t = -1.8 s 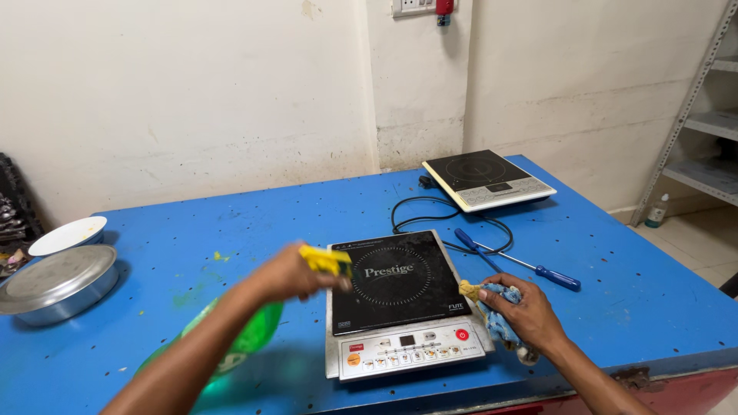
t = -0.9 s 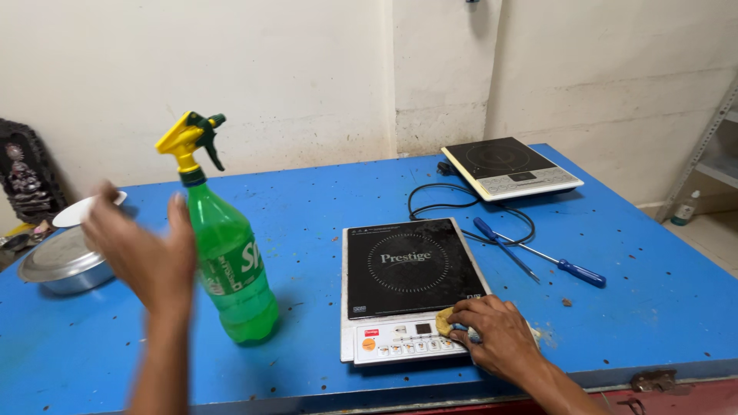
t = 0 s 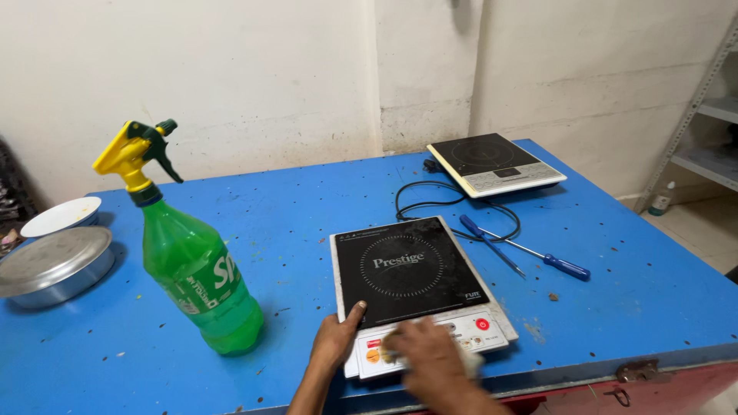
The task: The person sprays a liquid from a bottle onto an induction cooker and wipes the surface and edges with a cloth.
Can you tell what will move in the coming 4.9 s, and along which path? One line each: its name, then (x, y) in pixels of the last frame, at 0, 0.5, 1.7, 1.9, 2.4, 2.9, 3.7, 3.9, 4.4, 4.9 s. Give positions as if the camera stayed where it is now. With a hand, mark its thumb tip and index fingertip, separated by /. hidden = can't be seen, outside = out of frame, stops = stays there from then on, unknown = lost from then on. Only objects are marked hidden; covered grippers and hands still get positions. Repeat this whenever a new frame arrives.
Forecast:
Prestige induction cooker: (413, 293) (412, 297) (380, 295) (380, 289) (375, 300) (390, 309) (384, 306) (386, 299) (384, 308) (375, 307)
blue and yellow patterned cloth: (432, 355) (431, 359) (447, 283) (441, 237) (472, 285) (533, 320) (490, 328) (446, 269) (474, 317) (442, 275)
left hand: (361, 304)/(348, 328) (360, 308)/(345, 333) (332, 275)/(312, 279) (332, 272)/(310, 275) (346, 261)/(334, 252) (436, 319)/(399, 280) (428, 350)/(424, 299) (424, 343)/(424, 301) (420, 360)/(424, 300) (415, 348)/(417, 295)
right hand: (418, 369)/(390, 350) (409, 370)/(391, 340) (443, 296)/(439, 273) (438, 236)/(431, 224) (467, 291)/(464, 275) (502, 292)/(498, 286) (482, 322)/(473, 315) (447, 268)/(441, 261) (474, 320)/(466, 311) (441, 273)/(436, 263)

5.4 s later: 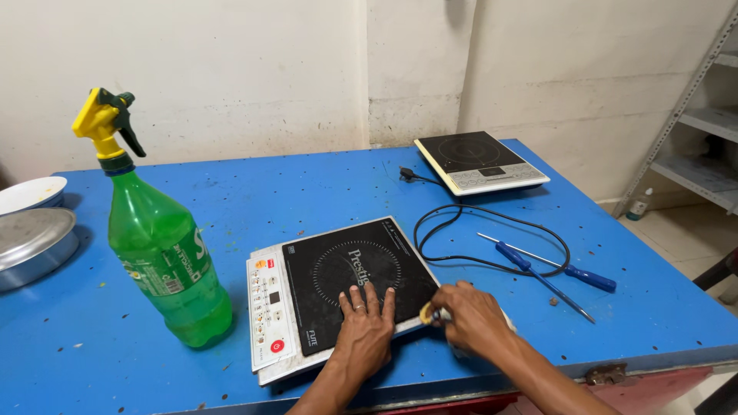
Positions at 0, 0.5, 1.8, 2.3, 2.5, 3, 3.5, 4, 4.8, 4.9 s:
Prestige induction cooker: (341, 295) (354, 300) (356, 300) (356, 299) (355, 298) (356, 295) (351, 298) (362, 301) (361, 294) (357, 289)
blue and yellow patterned cloth: (442, 317) (415, 248) (460, 339) (455, 312) (462, 322) (424, 256) (408, 316) (410, 245) (403, 286) (411, 270)
left hand: (378, 341)/(388, 286) (386, 357)/(395, 299) (379, 355)/(398, 305) (383, 357)/(399, 306) (383, 356)/(399, 307) (366, 329)/(338, 281) (344, 378)/(316, 294) (344, 372)/(322, 298) (338, 379)/(323, 301) (339, 372)/(327, 298)
right hand: (442, 321)/(431, 313) (402, 246)/(404, 237) (446, 330)/(442, 322) (446, 308)/(440, 301) (448, 313)/(443, 306) (414, 255)/(415, 246) (408, 321)/(398, 317) (400, 250)/(403, 244) (393, 289)/(394, 274) (386, 265)/(389, 252)

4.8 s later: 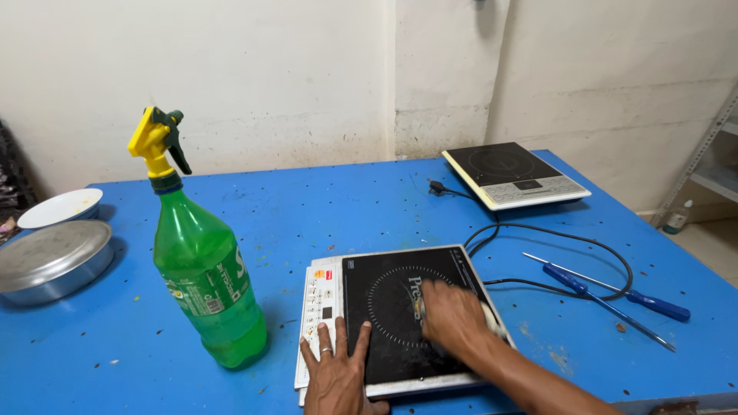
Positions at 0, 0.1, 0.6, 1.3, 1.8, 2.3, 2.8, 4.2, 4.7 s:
Prestige induction cooker: (400, 318) (396, 313) (392, 294) (415, 309) stops
blue and yellow patterned cloth: (444, 311) (451, 294) (424, 268) (501, 307) (408, 335) (539, 305) (396, 337) (469, 305) (486, 280)
left hand: (378, 409)/(361, 325) (379, 401)/(365, 322) (352, 321)/(293, 316) (352, 312)/(323, 325) (349, 310)/(323, 323) (345, 310)/(319, 323) (348, 309)/(324, 324) stops
right hand: (433, 314)/(434, 298) (424, 288)/(427, 274) (405, 267)/(415, 261) (466, 301)/(478, 300) (349, 335)/(357, 333) (493, 290)/(502, 298) (336, 338)/(346, 333) (410, 291)/(421, 295) (442, 261)/(452, 267)

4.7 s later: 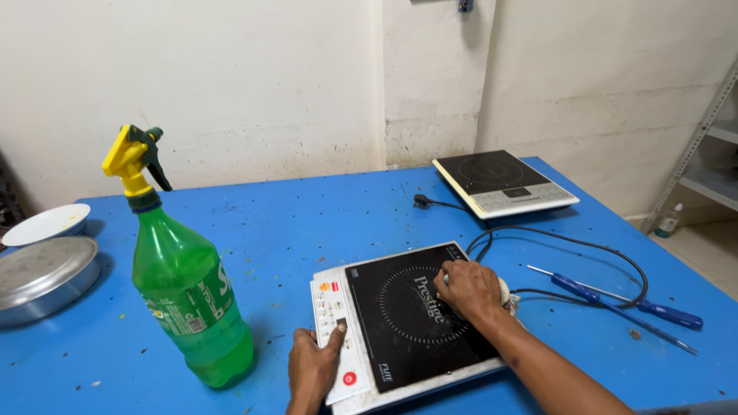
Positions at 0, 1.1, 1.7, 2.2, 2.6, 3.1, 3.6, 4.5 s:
blue and yellow patterned cloth: (484, 290) (422, 353) (403, 264) (431, 331) (415, 281) (421, 282) (432, 301) (437, 299)
left hand: (343, 326)/(320, 339) (370, 262)/(360, 253) (373, 257)/(366, 253) (372, 258)/(369, 255) stops
right hand: (439, 271)/(449, 277) (415, 359)/(406, 346) (397, 264)/(397, 253) (431, 332)/(426, 320) (416, 285)/(410, 265) (421, 285)/(417, 266) (434, 302)/(430, 285) (444, 301)/(432, 281)

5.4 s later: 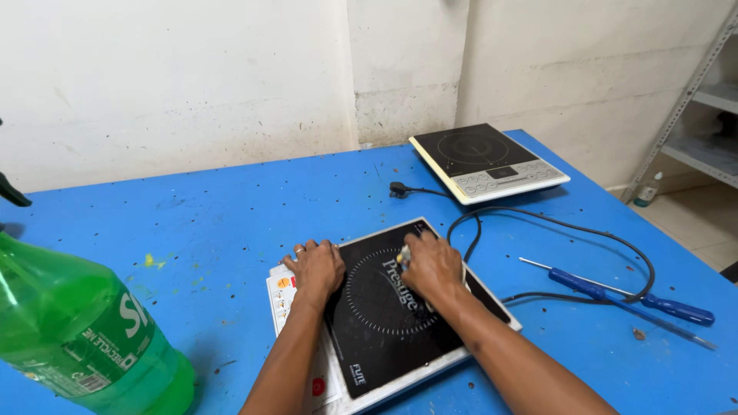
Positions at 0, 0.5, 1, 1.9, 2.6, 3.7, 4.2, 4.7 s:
Prestige induction cooker: (379, 310) (382, 309) (384, 311) (383, 308) (382, 309) (395, 310) stops
blue and yellow patterned cloth: (411, 261) (423, 337) (417, 234) (420, 247) (427, 302) (395, 347) (345, 294) (347, 313)
right hand: (410, 270)/(409, 246) (436, 346)/(418, 319) (414, 239)/(413, 224) (422, 254)/(419, 232) (427, 312)/(419, 286) (402, 355)/(390, 336) (348, 298)/(337, 281) (351, 317)/(344, 305)

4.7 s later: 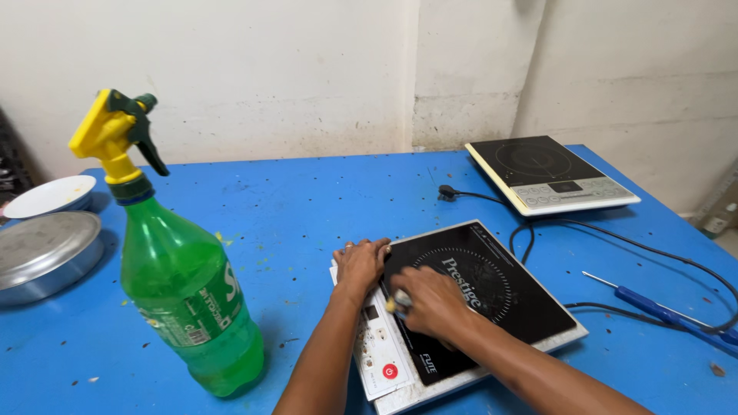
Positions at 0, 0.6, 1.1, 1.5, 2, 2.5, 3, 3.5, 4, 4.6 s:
Prestige induction cooker: (444, 308) (450, 310) (448, 310) (445, 312) (443, 309) (443, 309) (442, 307) (439, 308) (440, 323) (439, 321)
blue and yellow patterned cloth: (402, 303) (417, 349) (412, 313) (442, 334) (452, 333) (403, 275) (480, 309) (477, 301) (478, 252) (494, 239)
right hand: (405, 308)/(400, 296) (415, 355)/(411, 340) (422, 319)/(405, 306) (458, 339)/(439, 320) (468, 340)/(442, 316) (408, 284)/(396, 258) (489, 318)/(475, 291) (487, 313)/(476, 280) (474, 259)/(477, 241) (487, 243)/(487, 224)

